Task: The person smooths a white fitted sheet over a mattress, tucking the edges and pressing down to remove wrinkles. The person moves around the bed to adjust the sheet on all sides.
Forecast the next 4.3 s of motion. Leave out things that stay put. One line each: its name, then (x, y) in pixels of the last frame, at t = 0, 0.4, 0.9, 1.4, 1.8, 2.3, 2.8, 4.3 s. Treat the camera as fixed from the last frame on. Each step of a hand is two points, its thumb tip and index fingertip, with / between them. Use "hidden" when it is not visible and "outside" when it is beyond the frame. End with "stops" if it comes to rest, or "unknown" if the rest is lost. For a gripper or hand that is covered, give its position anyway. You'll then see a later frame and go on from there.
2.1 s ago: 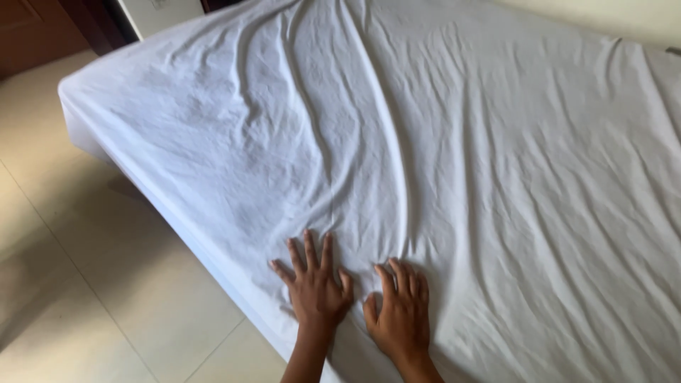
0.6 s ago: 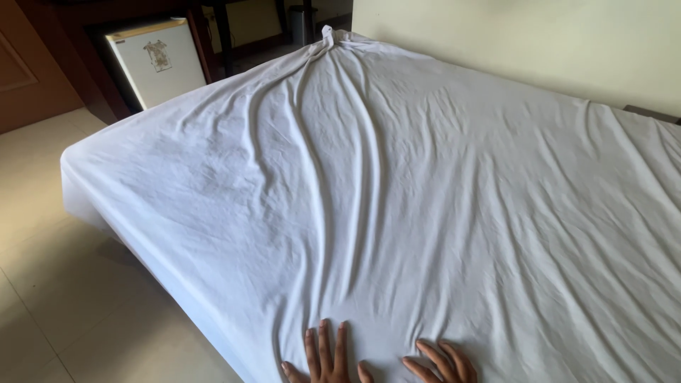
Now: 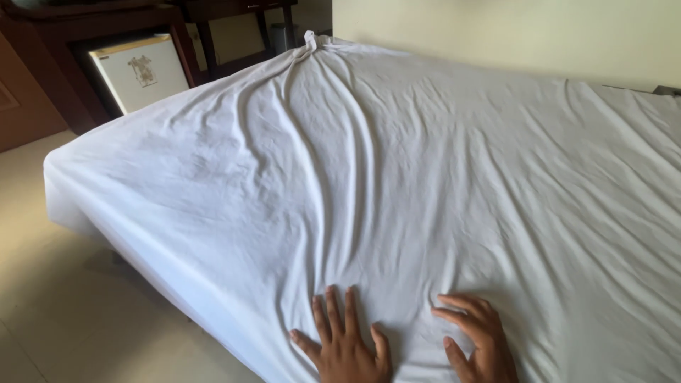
white bed sheet: (394, 213) (394, 221) (413, 228) (417, 229) (410, 229) (402, 226) (410, 232) (405, 217)
left hand: (372, 330)/(346, 294) (374, 329)/(344, 289) (368, 338)/(332, 300) (367, 340)/(329, 304) (367, 340)/(329, 305) (365, 344)/(330, 304) (366, 351)/(328, 315) (324, 293)/(317, 296)
right hand: (441, 346)/(435, 319) (439, 337)/(436, 299) (411, 377)/(405, 322) (408, 380)/(399, 328) (413, 369)/(407, 328) (404, 369)/(399, 319) outside/(404, 333) (391, 295)/(401, 275)

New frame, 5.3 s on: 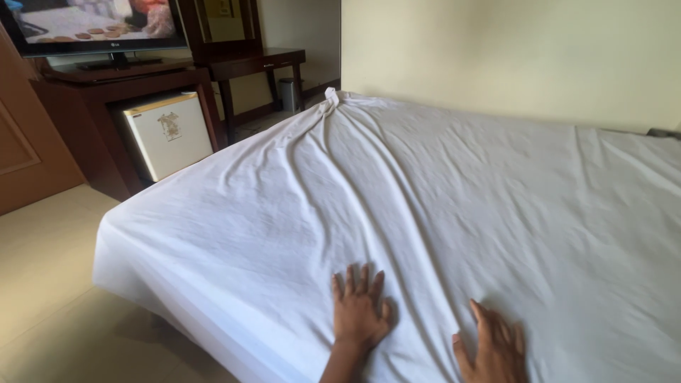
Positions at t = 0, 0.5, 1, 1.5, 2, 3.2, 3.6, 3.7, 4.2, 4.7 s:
white bed sheet: (415, 234) (389, 232) (386, 231) (395, 231) (386, 226) (369, 221) (370, 220) (370, 219) (368, 220) (365, 221)
left hand: (384, 303)/(376, 272) (377, 306)/(366, 276) (373, 308)/(363, 278) (360, 296)/(361, 279) (363, 295)/(354, 268) (303, 277)/(306, 253) (307, 274)/(296, 247) (304, 280)/(297, 254) (299, 283)/(291, 255) (291, 283)/(286, 259)
right hand: (456, 338)/(472, 302) (450, 347)/(458, 309) (452, 347)/(459, 312) (383, 313)/(398, 284) (378, 326)/(394, 289) (335, 302)/(338, 274) (326, 314)/(336, 276) (323, 318)/(334, 277) (314, 328)/(335, 283) (318, 325)/(336, 285)

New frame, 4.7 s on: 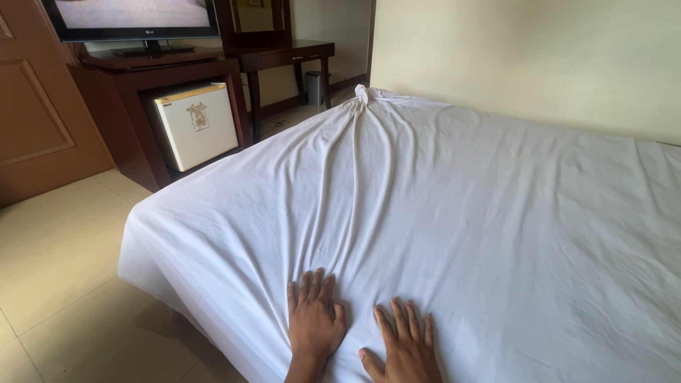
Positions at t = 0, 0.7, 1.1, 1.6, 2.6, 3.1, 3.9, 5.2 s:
white bed sheet: (417, 239) (419, 238) (414, 236) (407, 235) (412, 235) (414, 235) (393, 227) (396, 238)
left hand: (334, 304)/(328, 275) (339, 304)/(328, 272) (328, 283)/(321, 270) (306, 280)/(301, 253) (311, 282)/(294, 251) (314, 271)/(296, 257) (307, 263)/(294, 237) (302, 264)/(287, 244)
right hand: (363, 353)/(381, 308) (361, 353)/(381, 310) (364, 306)/(380, 300) (337, 332)/(350, 291) (340, 334)/(361, 289) (339, 308)/(357, 291) (361, 274)/(370, 257) (360, 279)/(376, 252)

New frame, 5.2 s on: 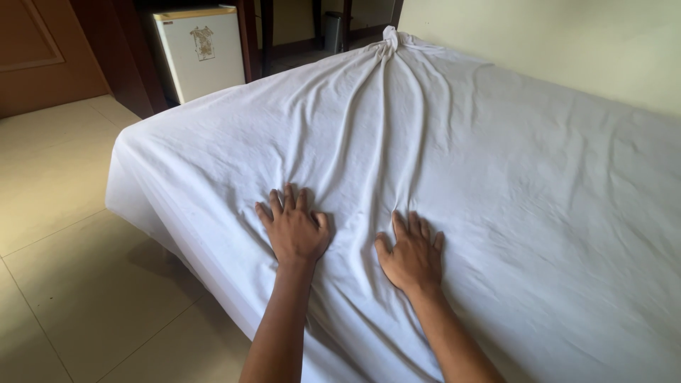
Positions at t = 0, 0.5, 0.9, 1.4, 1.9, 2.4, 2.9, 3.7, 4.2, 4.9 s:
white bed sheet: (426, 197) (419, 179) (425, 180) (424, 171) (405, 159) (404, 154) (404, 156) (385, 169) (380, 170) (389, 166)
left hand: (316, 215)/(300, 190) (321, 214)/(308, 186) (320, 216)/(305, 189) (312, 217)/(304, 195) (310, 217)/(305, 198) (309, 217)/(307, 197) (319, 210)/(305, 183) (285, 200)/(277, 172) (284, 201)/(272, 177) (269, 210)/(254, 187)
right hand: (379, 238)/(399, 211) (366, 218)/(389, 224) (367, 226)/(396, 210) (359, 219)/(371, 194) (353, 230)/(366, 202) (351, 241)/(365, 206) (355, 231)/(363, 197) (313, 209)/(323, 184) (298, 219)/(311, 192) (283, 235)/(290, 197)

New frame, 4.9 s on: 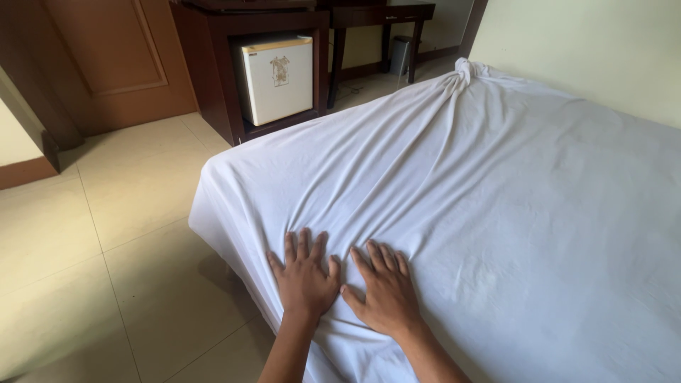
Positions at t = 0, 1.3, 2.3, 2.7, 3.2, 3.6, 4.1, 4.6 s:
white bed sheet: (466, 229) (415, 221) (399, 210) (399, 205) (403, 181) (401, 182) (393, 180) (392, 176)
left hand: (333, 258)/(321, 231) (350, 256)/(341, 226) (351, 268)/(356, 234) (351, 253)/(352, 220) (304, 203)/(310, 169) (306, 197)/(307, 174) (304, 197)/(305, 177) (302, 199)/(302, 177)
right hand: (345, 288)/(356, 247) (370, 269)/(376, 238) (369, 268)/(383, 239) (379, 241)/(397, 232) (339, 214)/(357, 196) (328, 218)/(353, 194) (310, 223)/(337, 197) (307, 222)/(333, 196)

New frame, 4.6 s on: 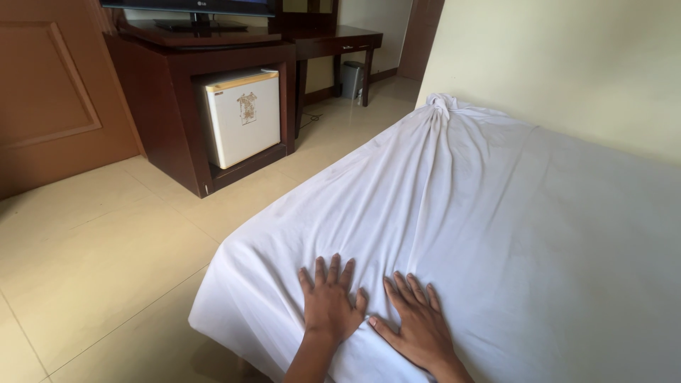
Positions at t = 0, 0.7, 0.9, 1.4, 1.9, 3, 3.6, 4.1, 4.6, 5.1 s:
white bed sheet: (463, 255) (463, 257) (465, 260) (470, 262) (467, 264) (460, 243) (459, 236) (441, 223) (433, 218) (432, 219)
left hand: (360, 293)/(347, 262) (357, 299)/(344, 266) (359, 300)/(346, 267) (360, 302)/(347, 268) (354, 307)/(342, 274) (350, 311)/(340, 274) (348, 310)/(338, 277) (310, 248)/(297, 231) (295, 244)/(279, 224) (287, 249)/(269, 230)
right hand: (371, 321)/(388, 279) (373, 324)/(387, 284) (372, 328)/(388, 285) (371, 333)/(388, 286) (368, 341)/(383, 292) (370, 342)/(380, 302) (368, 341)/(380, 304) (337, 250)/(353, 226) (324, 258)/(342, 231) (314, 264)/(332, 233)

